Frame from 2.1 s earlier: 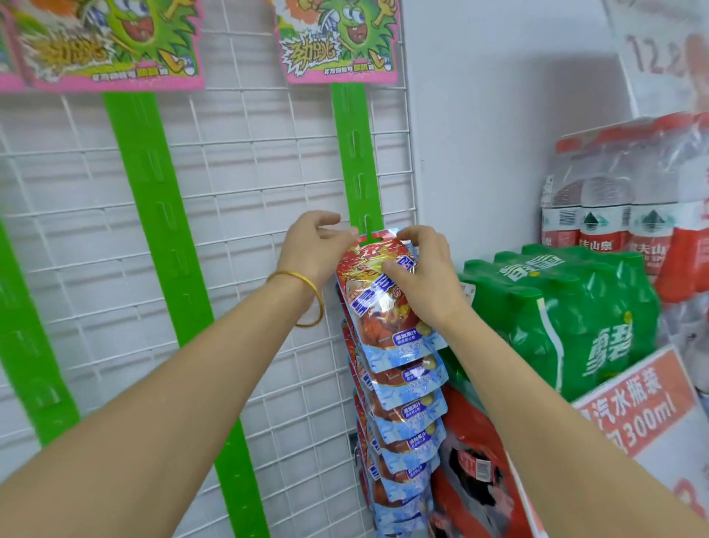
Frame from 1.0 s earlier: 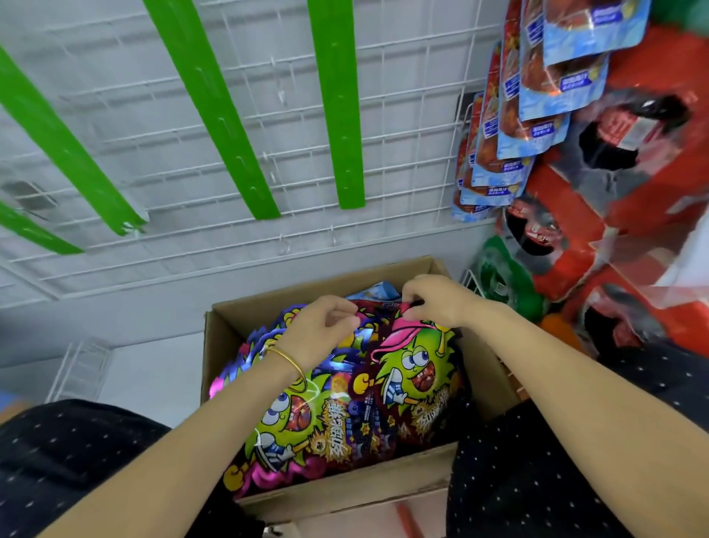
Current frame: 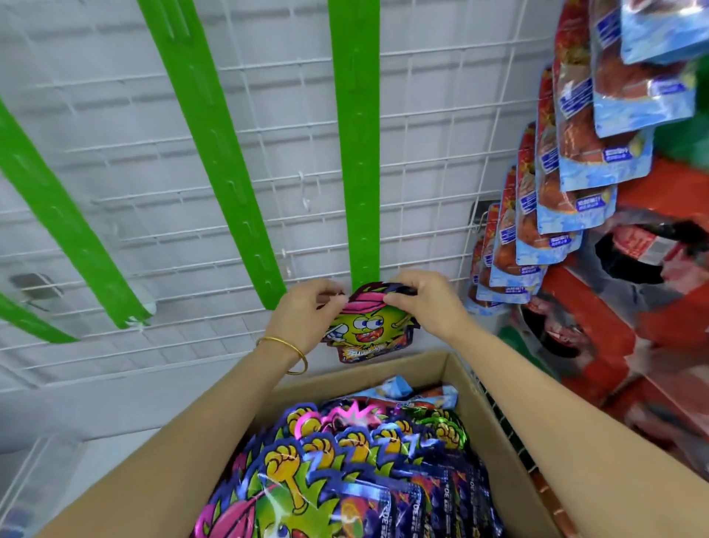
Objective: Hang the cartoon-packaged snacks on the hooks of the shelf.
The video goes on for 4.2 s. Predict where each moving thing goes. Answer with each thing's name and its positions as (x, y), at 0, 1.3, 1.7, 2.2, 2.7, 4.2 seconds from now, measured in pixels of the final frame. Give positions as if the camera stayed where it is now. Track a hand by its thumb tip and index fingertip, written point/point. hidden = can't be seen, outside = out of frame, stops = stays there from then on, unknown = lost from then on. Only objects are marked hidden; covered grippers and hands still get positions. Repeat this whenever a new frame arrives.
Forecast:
green cartoon monster candy bag: (369, 327) (375, 317) (369, 321) (350, 355) stops
green cartoon monster candy bag: (290, 521) (290, 521) (290, 521) (290, 521) outside (376, 294)
left hand: (342, 294)/(342, 287) (366, 254)/(357, 273) (356, 281)/(354, 259) (283, 386)/(294, 370) (264, 407)/(274, 398) (372, 216)/(358, 233)
right hand: (382, 297)/(381, 296) (386, 270)/(390, 281) (387, 288)/(397, 282) (353, 439)/(347, 418) (297, 465)/(302, 444) (388, 243)/(395, 242)

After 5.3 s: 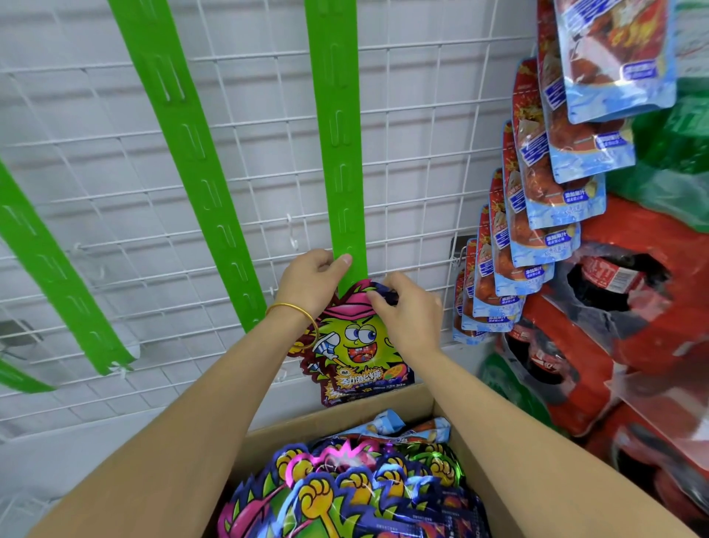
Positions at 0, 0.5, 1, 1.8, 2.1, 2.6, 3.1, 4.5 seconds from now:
green cartoon monster candy bag: (360, 344) (357, 336) (356, 342) (363, 377) stops
green cartoon monster candy bag: hidden hidden hidden outside outside (345, 416) (367, 318) (364, 366)
left hand: (349, 251)/(336, 279) (348, 258)/(333, 283) (345, 263)/(342, 280) (258, 429)/(268, 406) (262, 422)/(275, 427) (326, 365)/(325, 365) (354, 231)/(351, 249) (296, 385)/(301, 351)
right hand: (369, 287)/(378, 294) (361, 270)/(376, 280) (360, 280)/(373, 287) (308, 513)/(303, 455) (336, 442)/(334, 444) (351, 350)/(347, 335) (378, 263)/(373, 260) (366, 372)/(367, 355)

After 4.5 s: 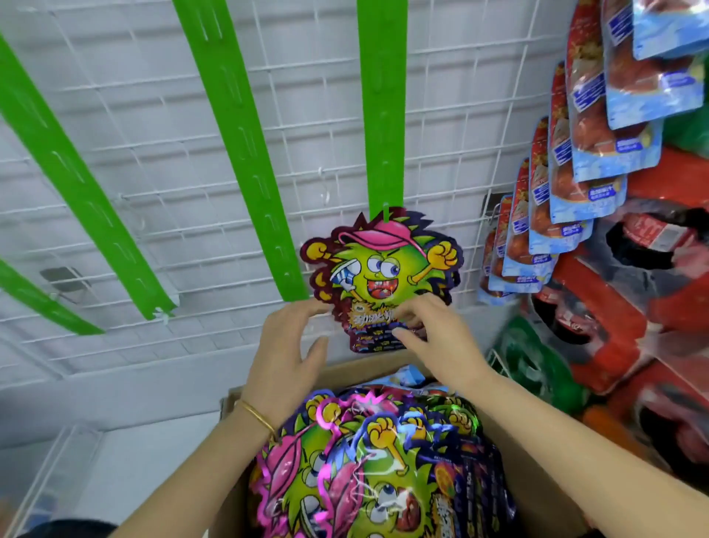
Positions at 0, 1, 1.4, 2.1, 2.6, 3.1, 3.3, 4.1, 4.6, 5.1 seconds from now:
green cartoon monster candy bag: (390, 505) (369, 441) (386, 378) (394, 238) (386, 251) (394, 310) stops
green cartoon monster candy bag: hidden (427, 519) (427, 519) (427, 519) (427, 519) (427, 519) (427, 519) (394, 468) (411, 309) (398, 203)
left hand: (328, 335)/(332, 305) (330, 403)/(329, 391) (364, 326)/(369, 317) (384, 138)/(371, 168) (382, 139)/(372, 172) (324, 284)/(329, 249) (299, 379)/(314, 351) (367, 412)/(346, 423) (363, 137)/(354, 123) (379, 70)/(369, 109)
right hand: (393, 328)/(394, 313) (386, 365)/(387, 366) (387, 310)/(384, 305) (401, 157)/(404, 155) (399, 173)/(409, 171) (433, 264)/(437, 237) (388, 414)/(381, 393) (394, 398)/(385, 381) (424, 242)/(434, 251) (402, 111)/(411, 117)

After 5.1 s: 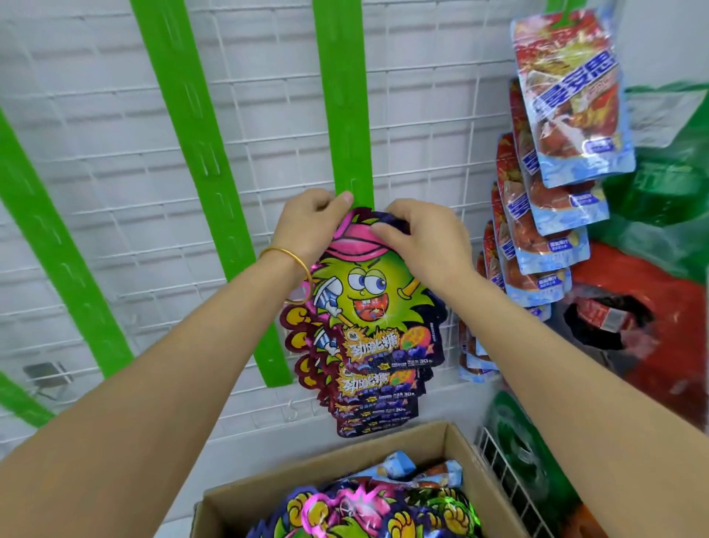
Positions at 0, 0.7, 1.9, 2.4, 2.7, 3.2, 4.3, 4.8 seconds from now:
green cartoon monster candy bag: (371, 295) (366, 307) (358, 354) stops
green cartoon monster candy bag: hidden hidden outside outside outside (381, 435) (360, 251) (362, 277)
left hand: (350, 189)/(342, 219) (352, 215)/(349, 217) (302, 491)/(311, 469) (345, 511)/(344, 493) (324, 511)/(331, 500) (341, 333)/(336, 309) (338, 139)/(331, 165) (334, 154)/(342, 160)
right hand: (370, 219)/(379, 222) (371, 236)/(383, 232) outside/(381, 506) (391, 474)/(392, 475) (388, 468)/(385, 457) (382, 372)/(384, 372) (363, 157)/(370, 157) (365, 194)/(373, 187)

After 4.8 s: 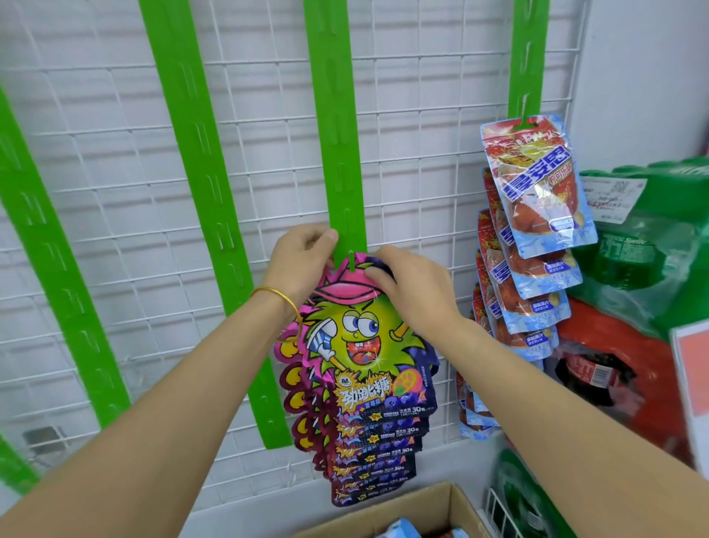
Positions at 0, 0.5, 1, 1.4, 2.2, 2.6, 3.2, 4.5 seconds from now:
green cartoon monster candy bag: outside outside outside outside outside outside (364, 304) (339, 305)
left hand: (335, 229)/(342, 234) (316, 481)/(328, 451) outside outside outside (364, 483)/(363, 487) (347, 184)/(338, 194) (325, 345)/(298, 301)
right hand: (363, 263)/(370, 254) (404, 458)/(398, 425) outside outside outside (402, 487)/(393, 464) (371, 227)/(382, 234) (426, 345)/(439, 311)

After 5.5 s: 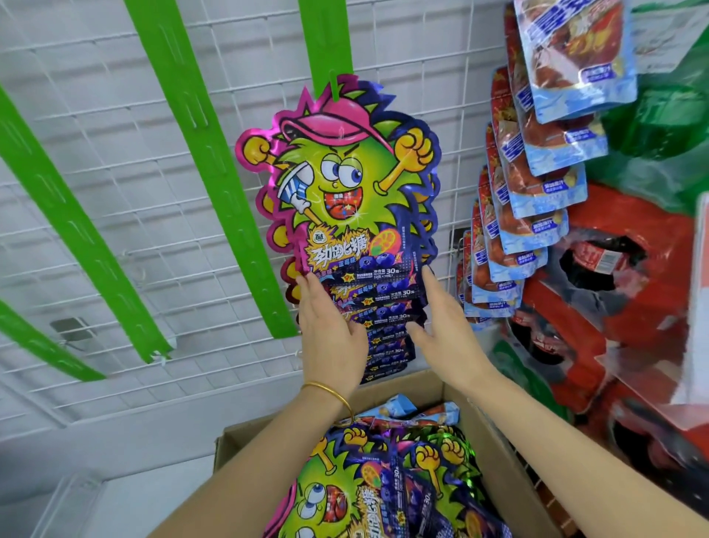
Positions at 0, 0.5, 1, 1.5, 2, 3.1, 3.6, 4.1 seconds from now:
red and blue snack pouch: (390, 408) (388, 411) (389, 410) (460, 348) outside outside outside outside
left hand: (348, 315)/(308, 267) (325, 382)/(301, 334) (348, 400)/(337, 358) (422, 298)/(424, 305) (511, 179)/(540, 162) outside outside outside
right hand: (405, 319)/(423, 262) (400, 406)/(397, 393) (408, 384)/(421, 398) (462, 291)/(454, 290) (542, 223)/(494, 232) outside outside outside

